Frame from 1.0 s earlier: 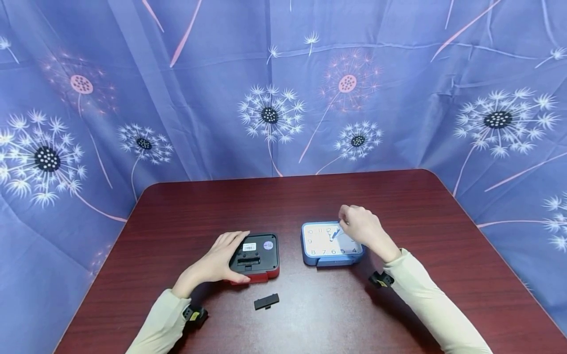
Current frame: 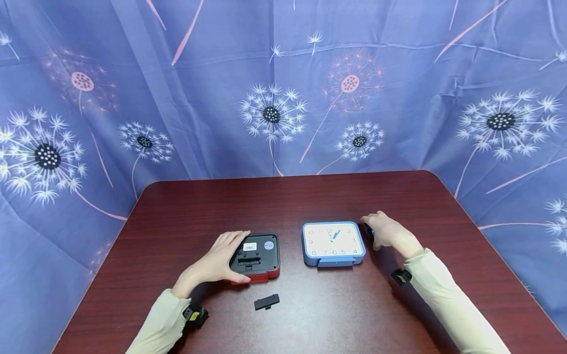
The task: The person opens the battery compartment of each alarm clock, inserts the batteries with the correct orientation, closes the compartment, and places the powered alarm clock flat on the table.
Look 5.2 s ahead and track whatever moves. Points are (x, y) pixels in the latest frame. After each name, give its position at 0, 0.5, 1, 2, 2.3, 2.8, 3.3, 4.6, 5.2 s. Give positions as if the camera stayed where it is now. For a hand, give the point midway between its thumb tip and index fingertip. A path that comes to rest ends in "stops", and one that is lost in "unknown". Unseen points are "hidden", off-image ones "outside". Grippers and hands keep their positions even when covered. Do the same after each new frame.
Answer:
blue battery: (369, 232) (369, 232) (371, 231) (356, 211) (342, 212) (324, 219) (308, 235) (258, 261) (251, 261)
right hand: (370, 235) (370, 234) (367, 232) (355, 209) (345, 212) (328, 221) (305, 235) (261, 260) (256, 262)

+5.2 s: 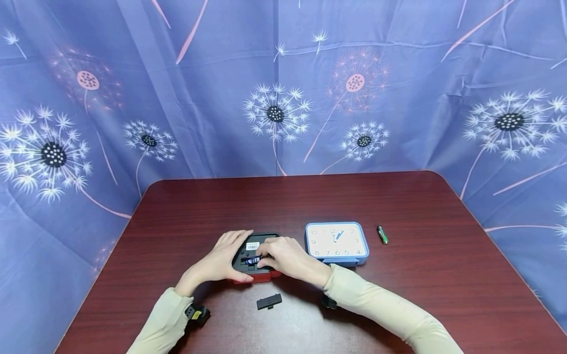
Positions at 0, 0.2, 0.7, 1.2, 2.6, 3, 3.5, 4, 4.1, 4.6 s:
right hand: (259, 262) (261, 262) (263, 258) (261, 259) (264, 259) (262, 261) (263, 275) (268, 300) (269, 305) (270, 307)

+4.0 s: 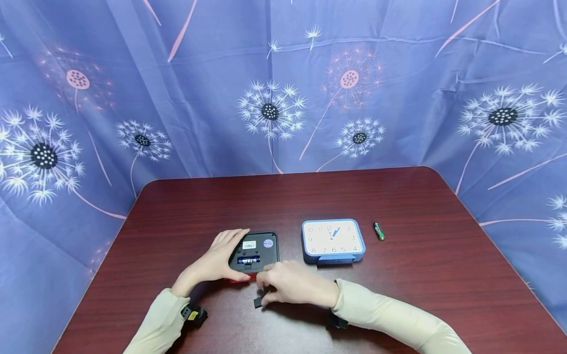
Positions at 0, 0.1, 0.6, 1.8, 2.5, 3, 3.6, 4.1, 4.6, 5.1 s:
black battery cover: (261, 301) (261, 301) (262, 299) (247, 263) (244, 259) (243, 259) (243, 258) (244, 259) stops
right hand: (264, 298) (266, 303) (267, 305) (249, 265) (249, 263) (248, 263) (248, 264) (248, 263) (252, 248) (252, 249)

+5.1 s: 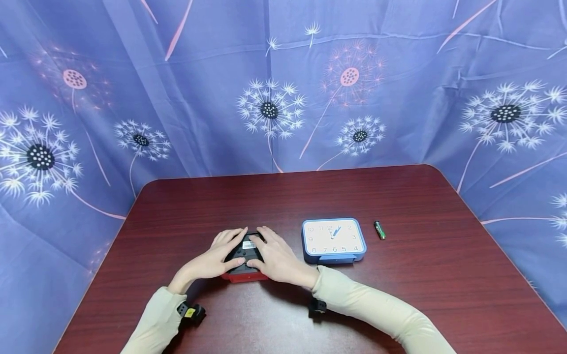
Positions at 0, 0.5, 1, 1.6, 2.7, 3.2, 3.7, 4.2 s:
left hand: (249, 243) (250, 244) (250, 244) (250, 245) (246, 257) (246, 256) (244, 251) (245, 249)
right hand: (252, 249) (249, 252) (248, 253) (249, 248) (266, 254) (265, 253) (263, 249) (264, 246)

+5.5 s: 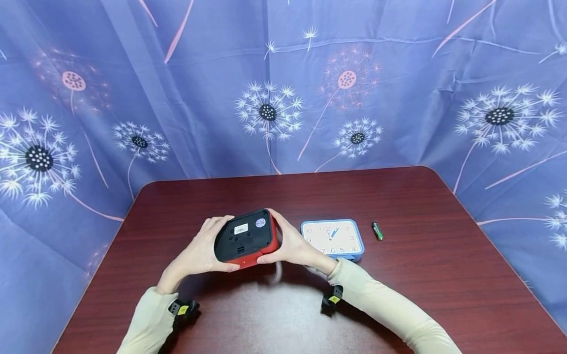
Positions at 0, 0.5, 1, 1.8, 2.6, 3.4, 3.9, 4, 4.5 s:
red alarm clock: (247, 239) (249, 235) (252, 231) (251, 223) (246, 224) (247, 223) (245, 222) (242, 223) (241, 228)
left hand: (241, 242) (243, 238) (249, 232) (249, 227) (248, 227) stops
right hand: (263, 234) (264, 230) (264, 227) (264, 221) (253, 240) (245, 242) (248, 235) (251, 236) (253, 240)

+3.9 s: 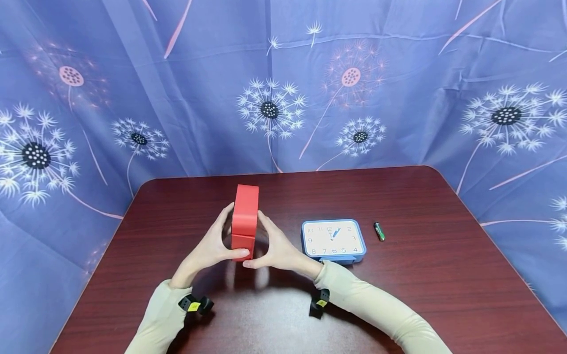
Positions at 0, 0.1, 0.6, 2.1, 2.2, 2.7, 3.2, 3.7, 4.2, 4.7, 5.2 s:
red alarm clock: (245, 222) (243, 223) (242, 228) (238, 231) (238, 229) (239, 225) (241, 224) (242, 223) (245, 228) (247, 233) (248, 235)
left hand: (246, 226) (246, 226) (245, 225) (233, 219) (232, 217) (230, 212) (229, 211) (230, 215) (232, 224) (235, 231) (237, 234)
right hand: (249, 235) (251, 236) (254, 240) (258, 237) (261, 234) (264, 232) (261, 228) (262, 226) (265, 230) stops

